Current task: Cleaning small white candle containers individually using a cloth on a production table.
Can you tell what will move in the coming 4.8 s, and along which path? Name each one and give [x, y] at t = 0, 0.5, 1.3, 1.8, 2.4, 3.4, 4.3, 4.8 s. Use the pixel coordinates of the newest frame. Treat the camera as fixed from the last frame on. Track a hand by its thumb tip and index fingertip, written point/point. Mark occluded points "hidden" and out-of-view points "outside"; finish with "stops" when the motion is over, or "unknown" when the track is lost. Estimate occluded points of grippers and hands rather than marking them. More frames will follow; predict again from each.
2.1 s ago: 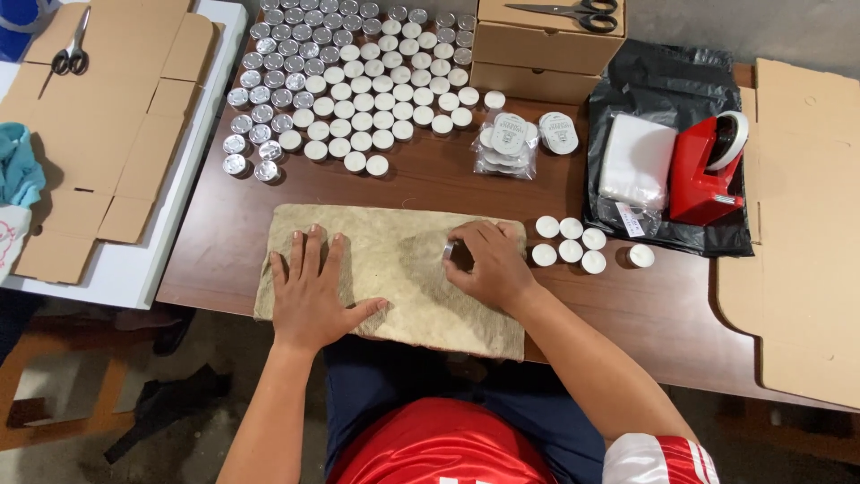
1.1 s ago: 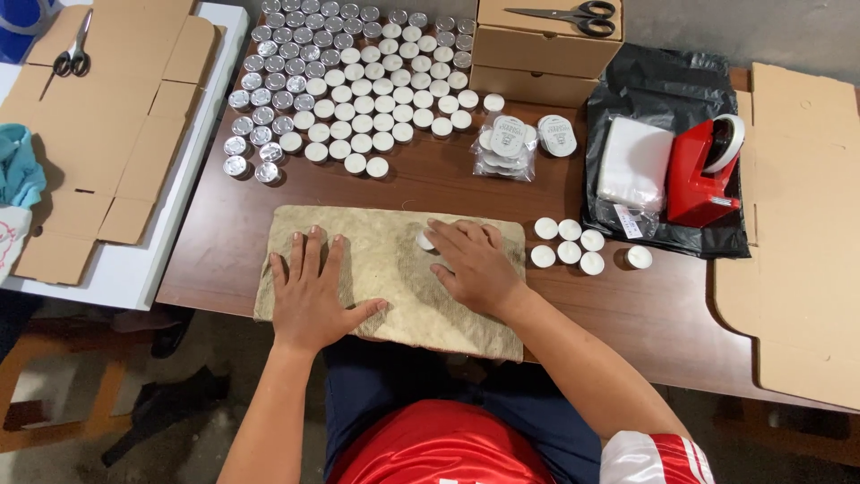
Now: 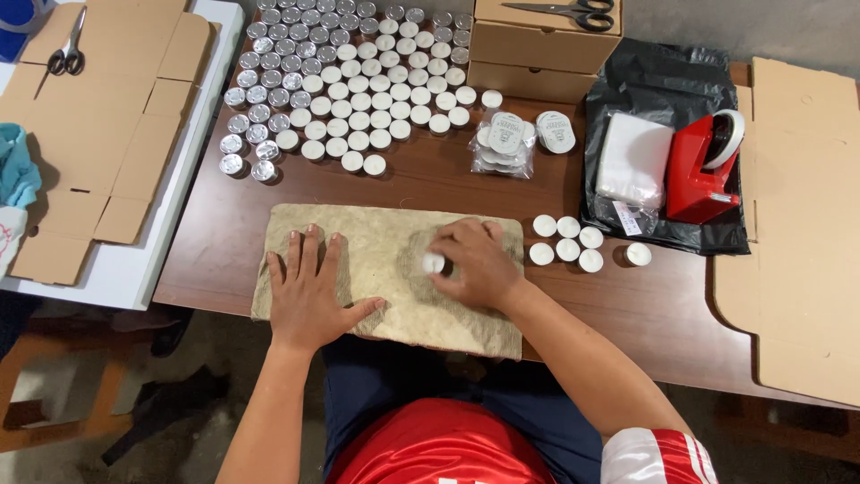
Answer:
white tealight candle in metal cup: [434, 262] [434, 264] [446, 252] [460, 243] [434, 269] [444, 263] stops
right hand: [430, 277]/[431, 255] [426, 276]/[432, 257] [443, 266]/[441, 238] [474, 244]/[455, 228] [432, 279]/[424, 264] [449, 278]/[429, 249] [433, 276]/[435, 255] [437, 280]/[433, 239]

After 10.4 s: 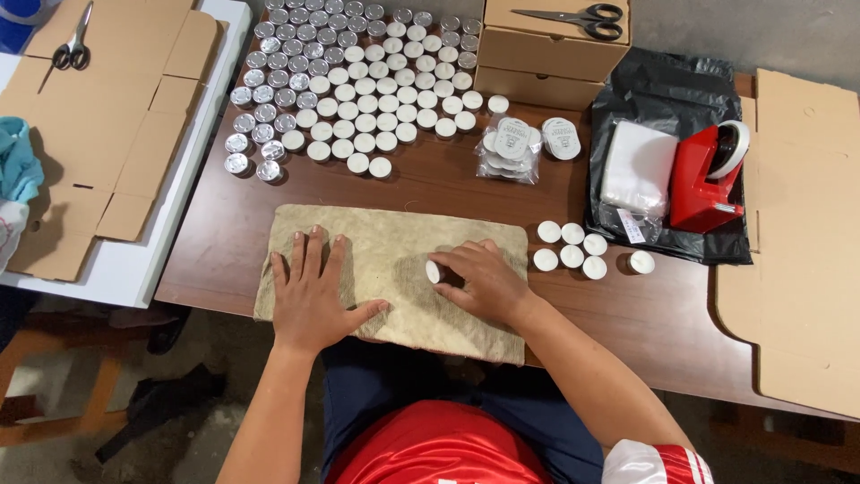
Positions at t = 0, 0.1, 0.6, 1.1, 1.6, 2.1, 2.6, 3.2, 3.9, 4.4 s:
white tealight candle in metal cup: [434, 272] [434, 273] [436, 276] [441, 269] [445, 254] stops
right hand: [434, 286]/[430, 258] [433, 286]/[429, 261] [430, 291]/[433, 271] [436, 284]/[438, 263] [439, 269]/[443, 246] stops

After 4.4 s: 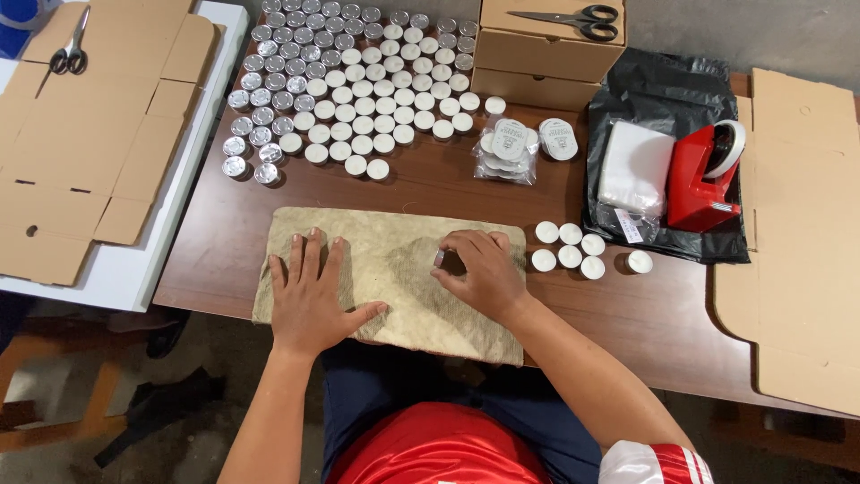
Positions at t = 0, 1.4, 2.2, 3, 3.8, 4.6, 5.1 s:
right hand: [436, 270]/[443, 248] [433, 282]/[436, 260] [432, 270]/[434, 251] [429, 283]/[435, 266] [428, 285]/[436, 263] [430, 272]/[439, 248] [432, 274]/[434, 247]

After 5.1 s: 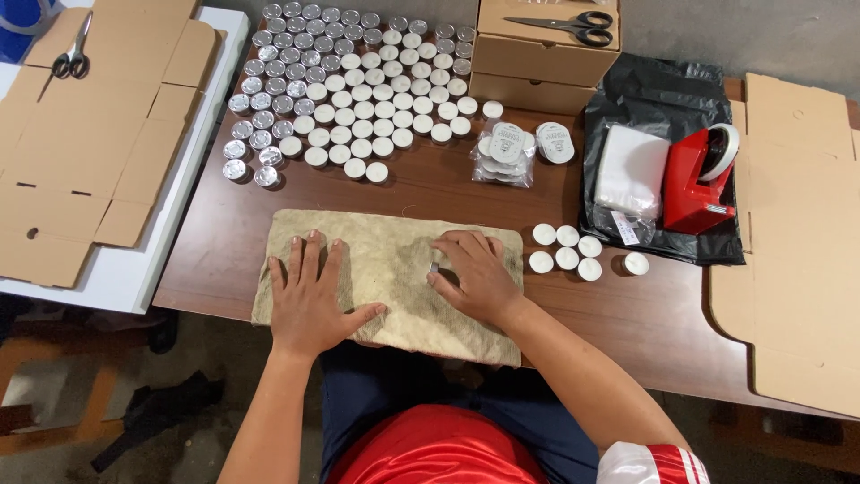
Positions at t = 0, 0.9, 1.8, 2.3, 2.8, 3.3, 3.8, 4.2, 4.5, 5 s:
white tealight candle in metal cup: [434, 269] [432, 271] [430, 279] [431, 275] [436, 264] [437, 276] [434, 288] [439, 278] [451, 260] [457, 253]
right hand: [430, 275]/[432, 249] [426, 281]/[434, 265] [423, 292]/[431, 274] [428, 290]/[429, 263] [447, 265]/[430, 242] [440, 291]/[430, 269] [431, 306]/[430, 280] [433, 292]/[431, 266] [443, 276]/[445, 251] [448, 269]/[452, 246]

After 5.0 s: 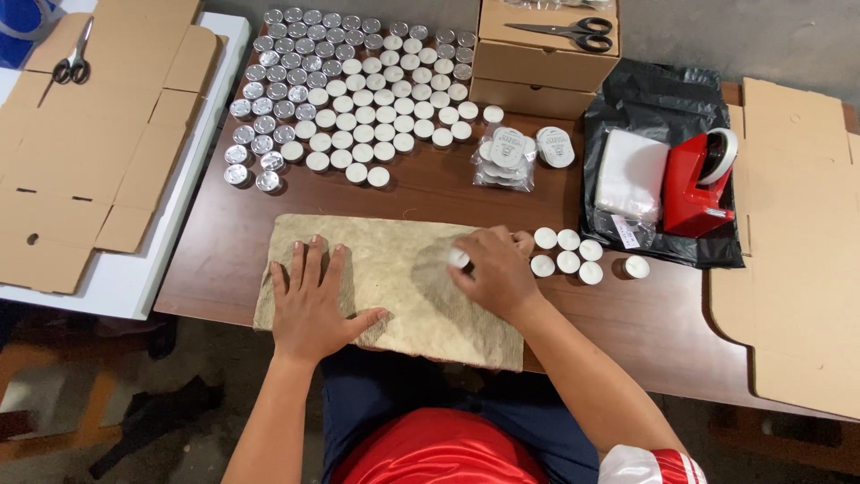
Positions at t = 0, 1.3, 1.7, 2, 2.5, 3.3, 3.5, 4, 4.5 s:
white tealight candle in metal cup: [460, 257] [436, 286] [447, 262] [449, 257] [437, 277] [443, 253] [442, 248] [443, 240] [442, 253]
left hand: [389, 315]/[341, 248] [387, 311]/[341, 244] [385, 303]/[341, 231] [414, 306]/[376, 233] [411, 307]/[374, 230] [401, 279]/[346, 207] [402, 274]/[344, 202] [396, 267]/[336, 199] [371, 264]/[318, 202]
right hand: [451, 273]/[455, 249] [430, 301]/[428, 277] [442, 273]/[444, 250] [444, 268]/[442, 244] [434, 288]/[431, 268] [427, 263]/[437, 244] [428, 260]/[437, 241] [428, 251]/[439, 231] [428, 266]/[442, 247]

